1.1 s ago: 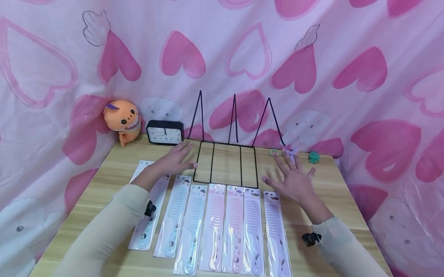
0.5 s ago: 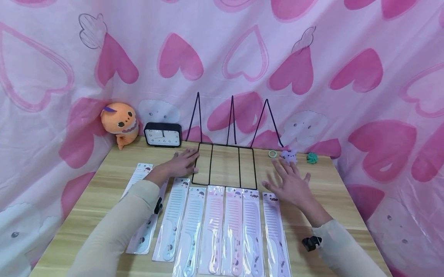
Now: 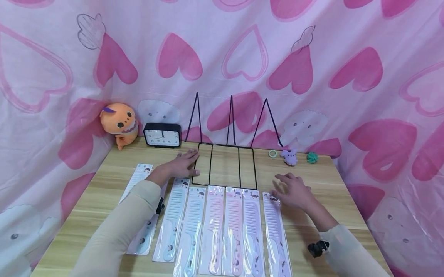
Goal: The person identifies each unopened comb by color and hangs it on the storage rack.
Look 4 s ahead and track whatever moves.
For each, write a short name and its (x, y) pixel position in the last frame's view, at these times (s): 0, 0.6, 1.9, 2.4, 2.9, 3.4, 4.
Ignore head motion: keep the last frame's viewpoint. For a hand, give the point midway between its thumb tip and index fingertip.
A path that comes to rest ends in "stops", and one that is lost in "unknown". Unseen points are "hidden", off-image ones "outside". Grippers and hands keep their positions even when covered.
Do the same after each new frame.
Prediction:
packaged purple comb: (276, 235) (276, 235) (278, 205) (275, 182) (272, 179) (268, 173) (264, 159)
right hand: (274, 185) (278, 198) (289, 170) (292, 158) (291, 149) (288, 145) (285, 134)

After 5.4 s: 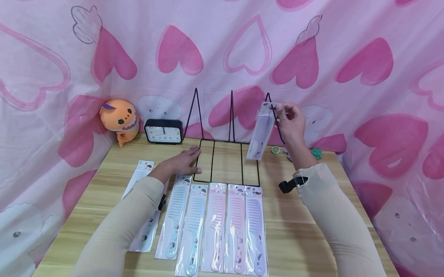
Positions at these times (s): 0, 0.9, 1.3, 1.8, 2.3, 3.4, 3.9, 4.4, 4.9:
packaged purple comb: (255, 228) (255, 228) (255, 228) (255, 228) (255, 228) (256, 229) (256, 228) (259, 221) (262, 212)
right hand: (280, 106) (287, 107) (285, 135) (269, 173) (262, 192) (261, 193) (262, 191) (268, 186) (272, 177)

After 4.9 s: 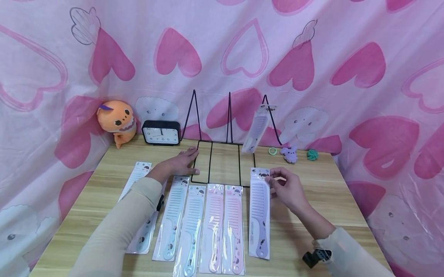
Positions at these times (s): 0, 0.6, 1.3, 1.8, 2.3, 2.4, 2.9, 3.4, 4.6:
packaged purple comb: (259, 212) (264, 194) (272, 180) (271, 179) (267, 170) (266, 166) (262, 151) (260, 144) (259, 136)
right hand: (269, 178) (278, 165) (289, 152) (289, 149) (284, 141) (284, 138) (279, 123) (278, 117) (278, 116)

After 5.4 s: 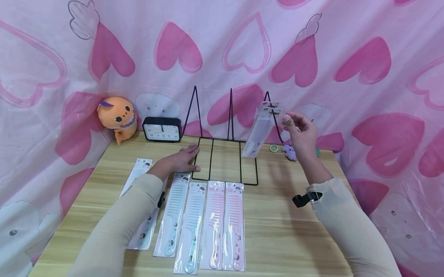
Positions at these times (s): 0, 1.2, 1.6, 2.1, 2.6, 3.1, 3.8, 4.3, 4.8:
right hand: (287, 114) (270, 166) (256, 180) (244, 188) (242, 190) (241, 190) (241, 191) (240, 192) (242, 188)

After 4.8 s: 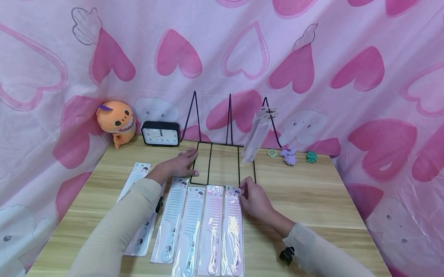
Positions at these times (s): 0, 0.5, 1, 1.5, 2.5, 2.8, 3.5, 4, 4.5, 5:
packaged pink comb: (232, 230) (234, 226) (236, 219) (236, 201) (228, 178) (227, 176) (224, 160) (223, 148) (223, 140) (221, 136)
right hand: (241, 193) (244, 190) (247, 184) (247, 170) (243, 149) (242, 147) (240, 135) (240, 124) (240, 117) (239, 117)

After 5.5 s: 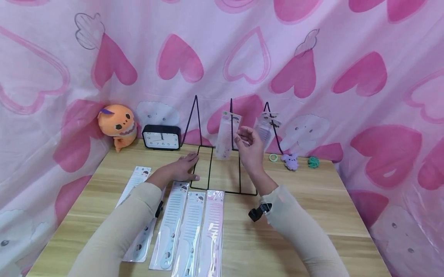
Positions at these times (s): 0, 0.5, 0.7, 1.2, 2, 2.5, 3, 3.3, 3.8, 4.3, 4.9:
right hand: (238, 131) (235, 148) (234, 156) (232, 177) (221, 198) (220, 198) (220, 197) stops

